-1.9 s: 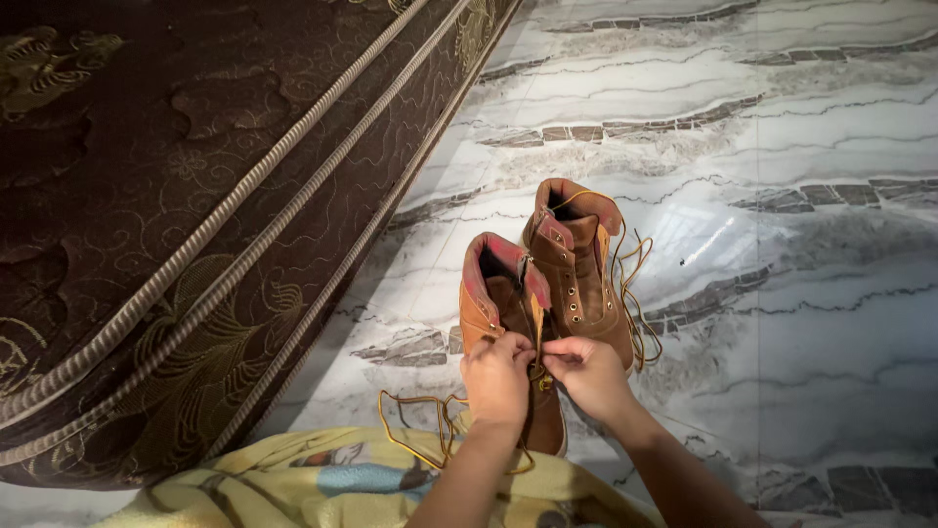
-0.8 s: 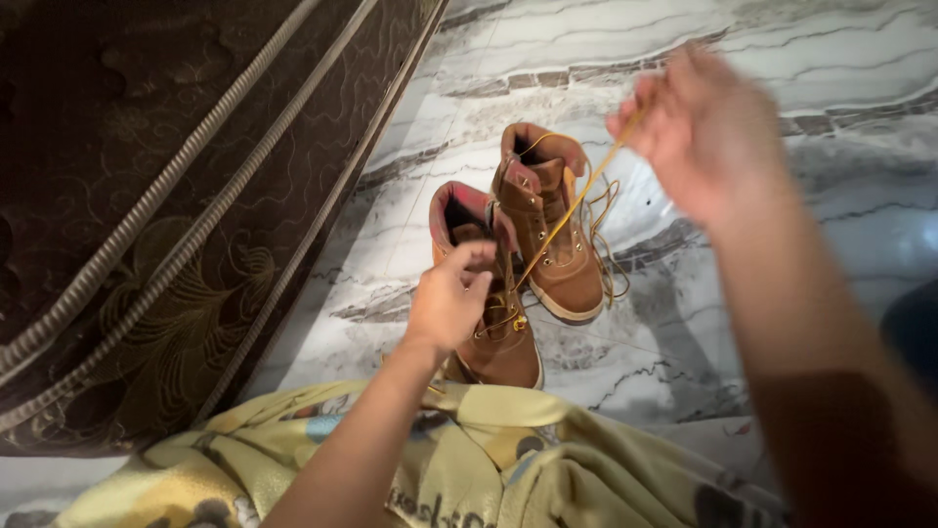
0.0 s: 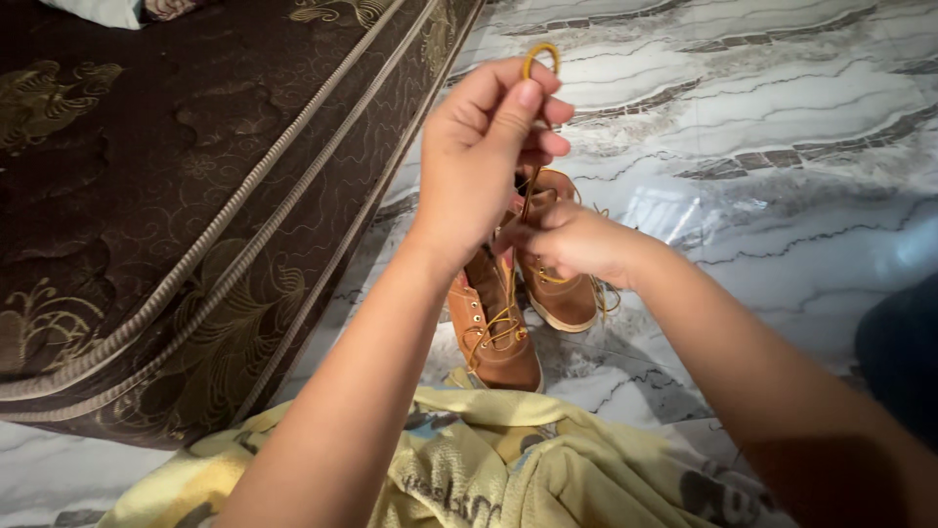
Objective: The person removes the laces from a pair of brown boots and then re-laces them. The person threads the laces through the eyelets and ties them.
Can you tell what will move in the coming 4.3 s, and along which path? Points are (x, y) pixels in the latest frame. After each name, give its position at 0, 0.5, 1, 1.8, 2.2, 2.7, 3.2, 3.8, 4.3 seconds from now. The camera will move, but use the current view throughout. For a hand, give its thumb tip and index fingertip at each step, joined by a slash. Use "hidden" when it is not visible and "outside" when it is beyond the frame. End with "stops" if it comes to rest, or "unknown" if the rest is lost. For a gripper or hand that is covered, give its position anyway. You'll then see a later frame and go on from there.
brown boot with pink lining: (490, 311) (490, 311) (490, 311) (498, 288) (502, 308) (497, 303) (511, 306) stops
yellow bootlace: (531, 183) (568, 171) (506, 269) (552, 310) (554, 330) (541, 314) (532, 325) (577, 339) (518, 333)
left hand: (521, 95)/(540, 88) (540, 293)/(550, 279) (512, 266)/(520, 256) (520, 327)/(524, 294) (519, 363)/(518, 325) (513, 350)/(521, 306) (500, 356)/(502, 323) (491, 340)/(477, 324) (495, 321)/(484, 322)
right hand: (518, 232)/(510, 235) (654, 55)/(622, 86) (520, 308)/(521, 309) (559, 295)/(553, 293) (560, 317)/(550, 316) (551, 302)/(540, 310) (551, 308)/(543, 316) (622, 167)/(617, 133) (497, 297)/(491, 293)

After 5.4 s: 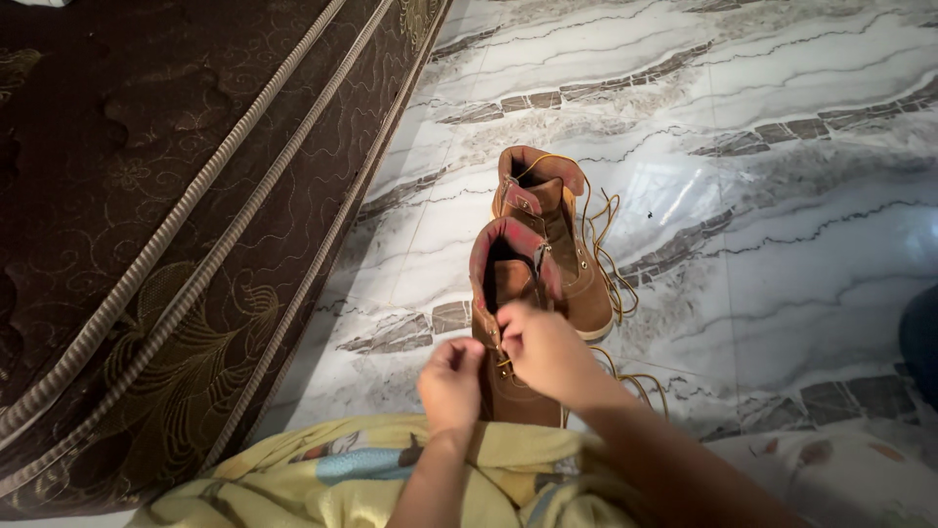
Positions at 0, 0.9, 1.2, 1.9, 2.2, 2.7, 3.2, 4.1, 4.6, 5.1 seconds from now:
brown boot with pink lining: (516, 326) (527, 393) (524, 348) (533, 344) (527, 338) (544, 337) (534, 325) (516, 308) stops
yellow bootlace: (520, 364) (442, 311) (527, 382) (353, 332) (462, 401) (507, 378) (496, 351) (501, 348) (525, 399) (491, 360)
left hand: (474, 343)/(473, 345) (442, 271)/(471, 279) (367, 173)/(430, 178) (83, 114)/(157, 105) (487, 288)/(488, 286) (534, 376)/(518, 382) (490, 322)/(500, 347) (463, 335)/(462, 330) (511, 448)/(509, 428) (384, 392)/(381, 386)
right hand: (505, 338)/(502, 322) (520, 273)/(521, 240) (509, 435)/(530, 339) (541, 359)/(535, 318) (542, 367)/(526, 327) (561, 382)/(574, 310) (538, 399)/(575, 316) (536, 343)/(535, 332) (561, 349)/(552, 346) (658, 181)/(615, 203)

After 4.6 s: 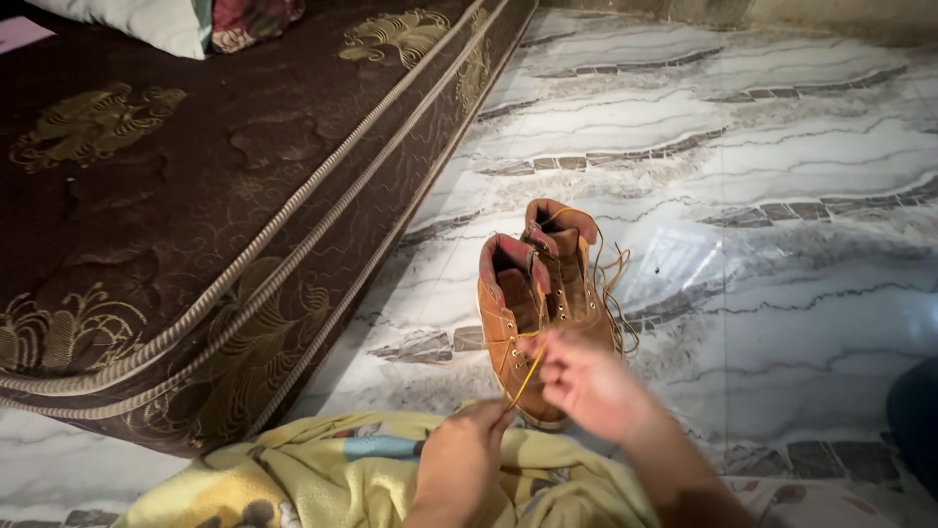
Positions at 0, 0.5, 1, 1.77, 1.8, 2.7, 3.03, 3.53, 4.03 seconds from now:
brown boot with pink lining: (520, 330) (520, 330) (520, 330) (529, 329) (530, 328) (527, 325) (528, 325) (525, 311) (532, 335)
yellow bootlace: (523, 381) (499, 343) (500, 345) (453, 355) (453, 354) (450, 364) (451, 363) (467, 340) (590, 210)
left hand: (508, 416)/(508, 403) (409, 371)/(407, 367) (513, 329)/(522, 329) (509, 308)/(516, 305) (512, 308)/(520, 304) (538, 315)/(540, 312) (540, 311)/(544, 311) (535, 300)/(533, 280) (540, 243)/(548, 267)
right hand: (554, 342)/(548, 339) (627, 216)/(598, 229) (506, 364)/(503, 376) (542, 320)/(555, 316) (541, 320)/(555, 314) (553, 324)/(554, 315) (552, 325)/(551, 315) (585, 269)/(580, 271) (724, 47)/(696, 51)

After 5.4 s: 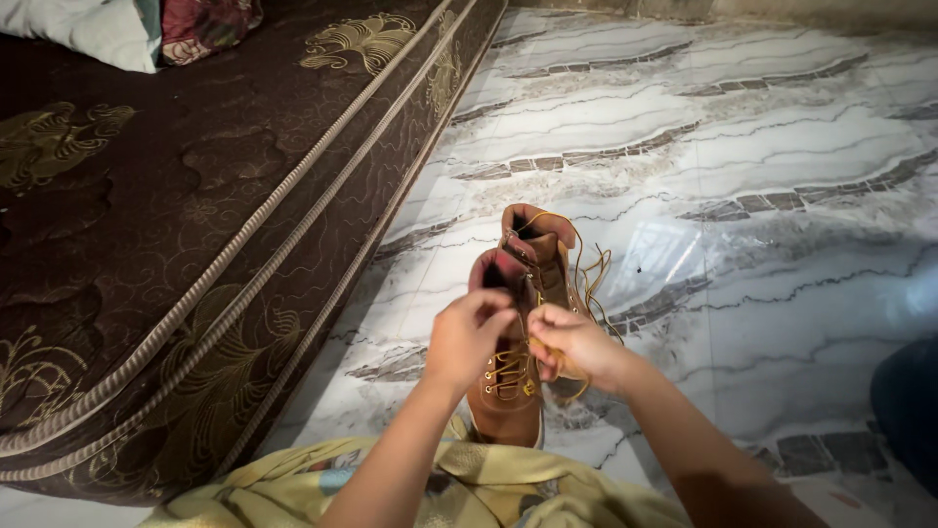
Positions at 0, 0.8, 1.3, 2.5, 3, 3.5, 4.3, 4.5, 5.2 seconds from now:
yellow bootlace: (533, 345) (537, 318) (512, 355) (497, 351) (444, 250) (479, 299) (487, 366) (482, 373) (465, 350)
left hand: (509, 319)/(508, 310) (486, 338)/(471, 336) (476, 331)/(473, 342) (469, 332)/(466, 333) (308, 163)/(322, 174) (504, 308)/(511, 307) (451, 362)/(437, 364) (447, 383)/(446, 391) (433, 352)/(438, 352)
right hand: (537, 321)/(534, 326) (560, 245)/(559, 245) (499, 319)/(493, 317) (490, 322)/(486, 309) (477, 309)/(475, 315) (460, 200)/(442, 216) (511, 369)/(506, 350) (509, 376)/(507, 347) (503, 369)/(502, 348)

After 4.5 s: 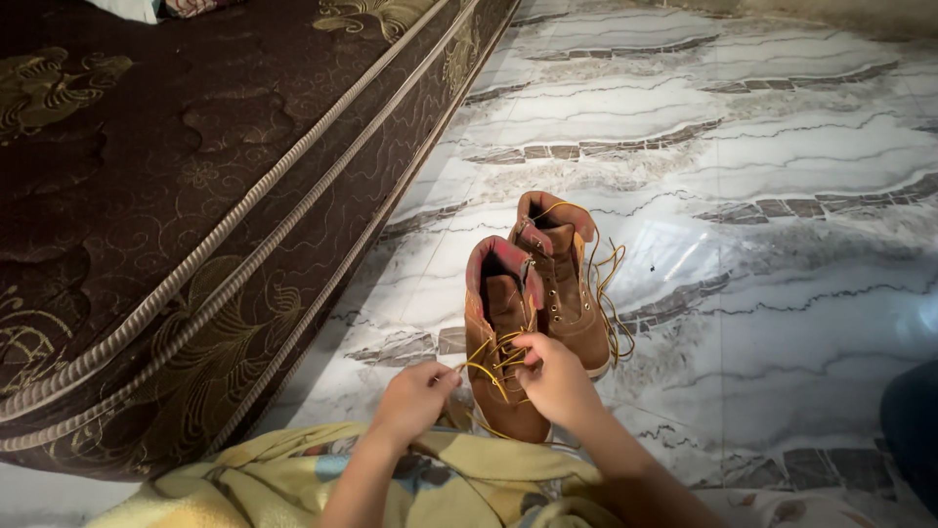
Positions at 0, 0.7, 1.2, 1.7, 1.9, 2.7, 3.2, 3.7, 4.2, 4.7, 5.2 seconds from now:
yellow bootlace: (491, 370) (475, 345) (499, 278) (522, 276) (524, 360) (506, 374) (508, 379) (494, 387) (485, 380) (516, 382) (513, 386)
left hand: (454, 378)/(451, 386) (443, 347)/(447, 346) (447, 256)/(467, 261) (453, 277)/(475, 279) (465, 341)/(463, 326) (480, 356)/(481, 366) (497, 363)/(493, 359) (484, 358)/(492, 362) (499, 363)/(500, 357) (479, 360)/(475, 362) (487, 375)/(476, 361)
right hand: (519, 374)/(518, 343) (515, 368)/(514, 345) (569, 336)/(558, 332) (605, 365)/(599, 361) (556, 389)/(557, 376) (525, 384)/(523, 361) (520, 375)/(523, 356) (513, 378)/(519, 359) (508, 362)/(508, 353) (540, 356)/(533, 341) (524, 353)/(528, 338)

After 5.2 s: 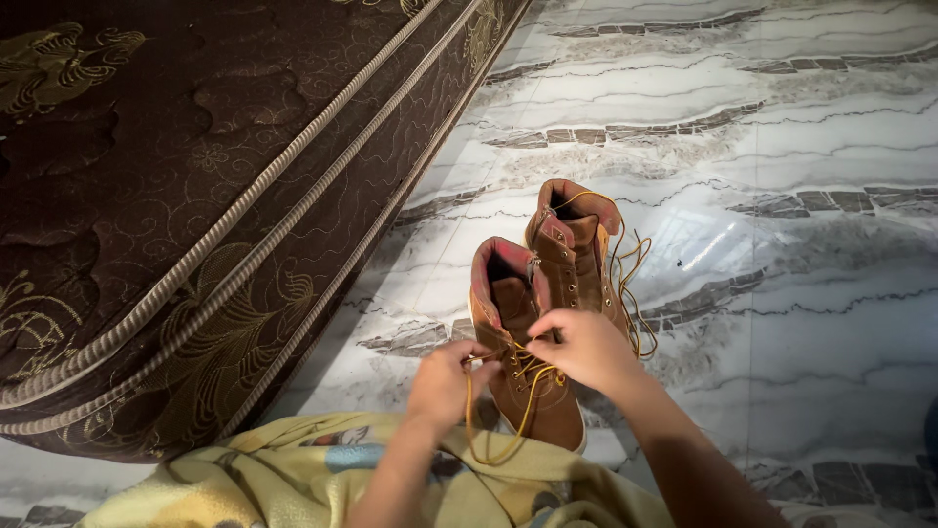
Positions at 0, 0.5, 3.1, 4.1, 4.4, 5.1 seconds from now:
yellow bootlace: (522, 384) (530, 380) (401, 216) (481, 367) (522, 369) (458, 403)
left hand: (495, 372)/(484, 356) (532, 378)/(499, 359) outside/(422, 14) (496, 329)/(503, 326) (518, 324)/(525, 306) (536, 313)/(533, 315)

